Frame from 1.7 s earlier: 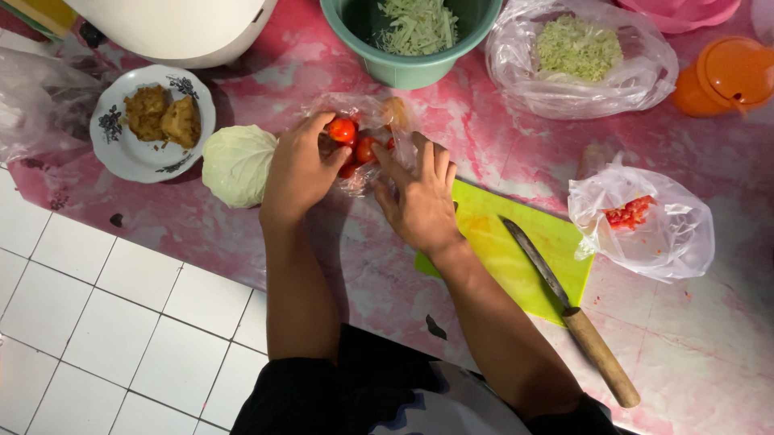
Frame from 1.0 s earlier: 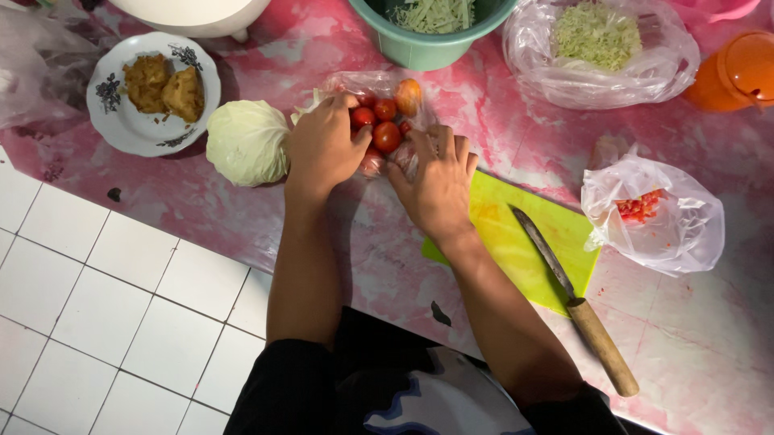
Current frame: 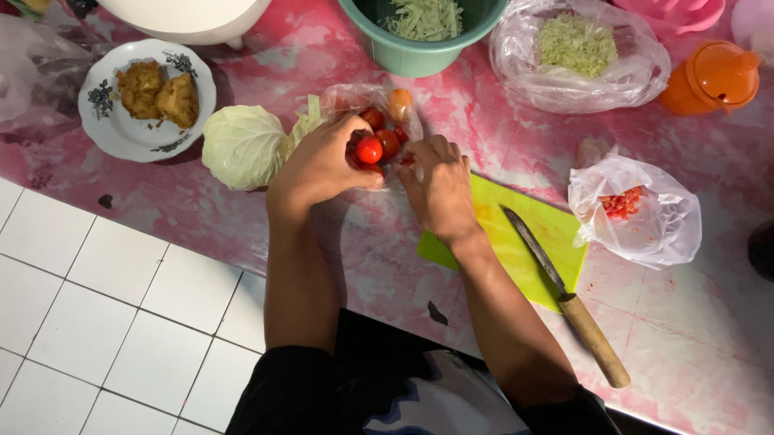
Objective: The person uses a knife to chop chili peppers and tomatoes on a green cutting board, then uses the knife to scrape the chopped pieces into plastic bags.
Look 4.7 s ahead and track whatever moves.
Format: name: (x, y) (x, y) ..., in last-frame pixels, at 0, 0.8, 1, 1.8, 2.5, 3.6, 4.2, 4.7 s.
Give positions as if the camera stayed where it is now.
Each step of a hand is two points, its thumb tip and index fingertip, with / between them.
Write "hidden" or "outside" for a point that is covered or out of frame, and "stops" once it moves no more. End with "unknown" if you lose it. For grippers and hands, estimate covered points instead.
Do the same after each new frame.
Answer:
knife with wooden handle: (565, 296) (565, 296) (565, 296) (565, 296) (565, 296) (565, 296) (566, 292) (534, 294)
small red tomato: (371, 118) (371, 118) (371, 118) (372, 120) (365, 94) (488, 194) (501, 243) (505, 226)
small red tomato: (368, 150) (340, 91) (345, 100) (359, 104) stops
clear plastic bag of whole tomatoes: (375, 130) (373, 125) (376, 126) (378, 129) (379, 130) (403, 127) stops
left hand: (378, 179)/(365, 133) (358, 115)/(339, 79) (356, 115)/(336, 85) (372, 135)/(378, 105) (369, 102)/(366, 87) (479, 202)/(497, 182) (490, 248)/(512, 234) (495, 235)/(509, 212)
right hand: (399, 171)/(405, 147) (400, 171)/(416, 142) (399, 169)/(413, 140) (398, 126)/(398, 77) (397, 113)/(398, 84) (495, 223)/(510, 196) (570, 334)/(598, 303) (532, 340)/(552, 298)

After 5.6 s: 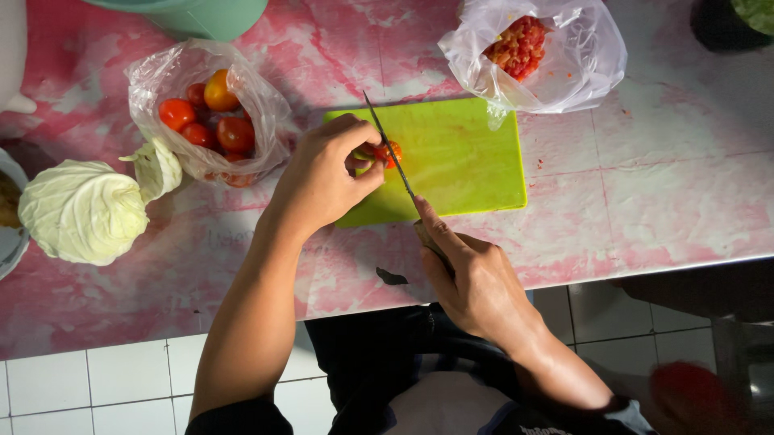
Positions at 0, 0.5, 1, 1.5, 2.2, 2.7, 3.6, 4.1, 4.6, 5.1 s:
knife with wooden handle: (414, 199) (407, 191) (394, 181) (422, 232) (464, 234) (458, 221) (463, 226) (454, 227) (452, 210) (445, 209)
small red tomato: (387, 153) (392, 155) (388, 157) (387, 157) (410, 151) (412, 151) (412, 161) (418, 157) stops
left hand: (379, 163)/(376, 144) (382, 165)/(378, 147) (381, 163)/(374, 146) (368, 158)/(370, 141) (409, 171)/(401, 139) (410, 170)/(403, 141) (414, 166)/(407, 149) stops
right hand: (426, 256)/(421, 193) (415, 249)/(411, 191) (403, 239)/(405, 180) (442, 280)/(430, 218) (470, 271)/(468, 211) (460, 260)/(458, 202) (452, 263)/(461, 198) (445, 265)/(451, 201) (442, 262)/(451, 197) (432, 265)/(441, 204)

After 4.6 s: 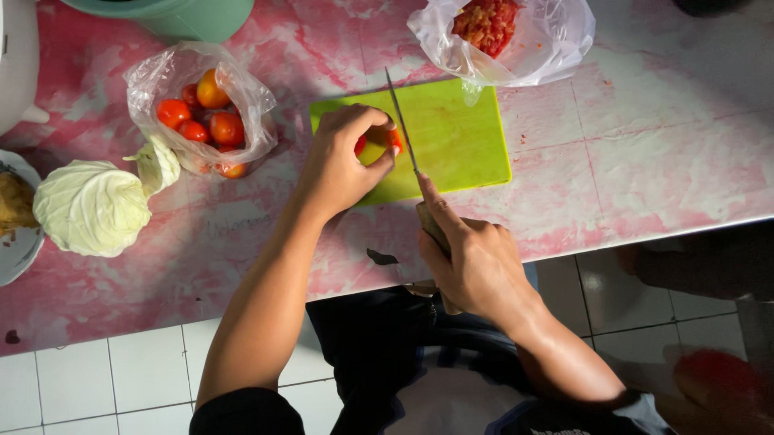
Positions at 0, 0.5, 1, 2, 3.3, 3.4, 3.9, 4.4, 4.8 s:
knife with wooden handle: (418, 179) (411, 179) (403, 168) (405, 171) (404, 157) (400, 158) (444, 188) (432, 200) (435, 205)
small red tomato: (394, 140) (394, 138) (394, 138) (395, 139) (393, 135) (388, 132) (425, 144) (376, 148) (400, 148)
left hand: (391, 151)/(387, 125) (393, 147)/(383, 128) (393, 149)/(384, 127) (390, 149)/(381, 129) (392, 146)/(384, 129) (389, 145)/(381, 123) (390, 155)/(403, 125) (390, 143)/(395, 138) (394, 152)/(410, 140)
right hand: (422, 235)/(425, 172) (413, 239)/(415, 178) (402, 223)/(407, 167) (405, 228)/(409, 168) (403, 210)/(406, 153) (403, 215)/(406, 159) (445, 235)/(445, 184) (438, 245)/(436, 194) (441, 243)/(437, 189)

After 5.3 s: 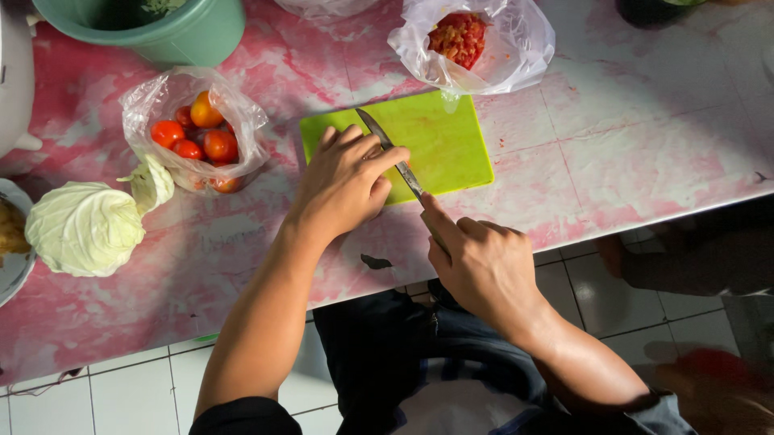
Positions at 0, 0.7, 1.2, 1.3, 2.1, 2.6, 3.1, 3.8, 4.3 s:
knife with wooden handle: (422, 197) (422, 208) (422, 192) (424, 193) (414, 201) (464, 195) (405, 213) (429, 212) (450, 211)
small red tomato: (390, 159) (396, 161) (397, 161) (395, 162) (374, 162) (370, 163) (358, 154) (378, 155) (411, 171)
left hand: (381, 177)/(405, 150) (387, 164)/(389, 161) (387, 165)/(390, 161) (386, 167)/(388, 161) (377, 165)/(377, 161) (384, 162)/(384, 161) (367, 135)/(364, 129) (375, 150)/(376, 149) (407, 173)/(403, 171)
right hand: (431, 241)/(423, 197) (428, 251)/(423, 195) (426, 224)/(421, 172) (427, 230)/(423, 176) (419, 248)/(414, 198) (462, 237)/(466, 185) (412, 258)/(408, 205) (431, 254)/(429, 195) (454, 253)/(452, 194)

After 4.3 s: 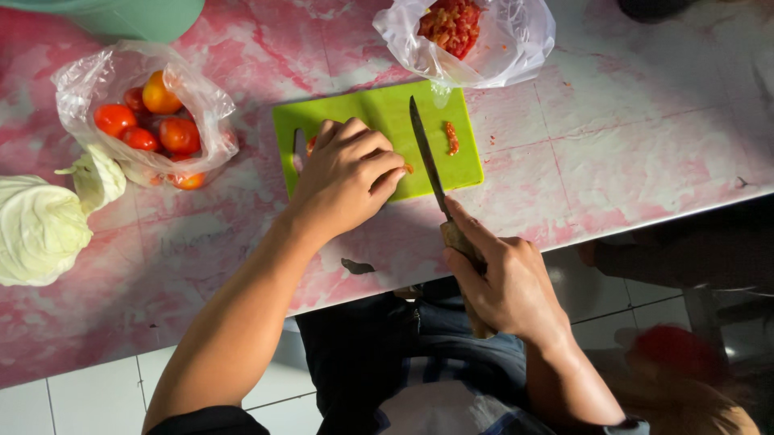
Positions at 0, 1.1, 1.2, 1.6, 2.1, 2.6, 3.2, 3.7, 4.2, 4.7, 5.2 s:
knife with wooden handle: (446, 213) (430, 202) (425, 202) (424, 203) (419, 195) (421, 214) (414, 191) (412, 203) (408, 205) (409, 212) (461, 192)
small red tomato: (405, 168) (373, 154) (371, 153) (371, 149) (369, 144) (364, 155) (364, 150) (363, 148) (361, 147) (352, 138) (352, 152)
left hand: (400, 170)/(396, 168) (394, 174)/(406, 165) (394, 176)/(405, 167) (394, 172)/(402, 164) (395, 170)/(398, 162) (389, 176)/(395, 168) (391, 177)/(394, 167) (390, 173)/(389, 167) (385, 177)/(384, 168) (377, 168)/(372, 165) (359, 177)/(359, 140)
right hand: (450, 256)/(449, 194) (434, 244)/(432, 186) (424, 250)/(424, 195) (423, 251)/(423, 196) (419, 242)/(420, 186) (421, 262)/(416, 207) (417, 244)/(416, 183) (410, 251)/(409, 191) (410, 254)/(410, 196) (416, 253)/(414, 196) (463, 229)/(462, 179)

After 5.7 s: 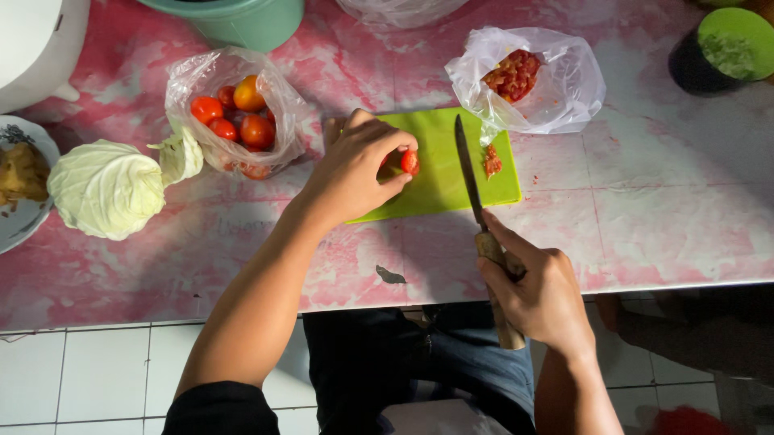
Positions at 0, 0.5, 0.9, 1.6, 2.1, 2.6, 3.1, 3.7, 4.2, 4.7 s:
knife with wooden handle: (483, 226) (435, 218) (430, 204) (432, 210) (423, 195) (420, 200) (421, 203) (421, 208) (421, 204) (420, 195)
right hand: (486, 264)/(491, 211) (434, 255)/(440, 203) (422, 247)/(438, 193) (425, 249)/(441, 197) (413, 249)/(425, 195) (411, 249)/(419, 202) (411, 251)/(418, 204) (413, 259)/(420, 211) (409, 252)/(418, 204) (408, 239)/(417, 193)

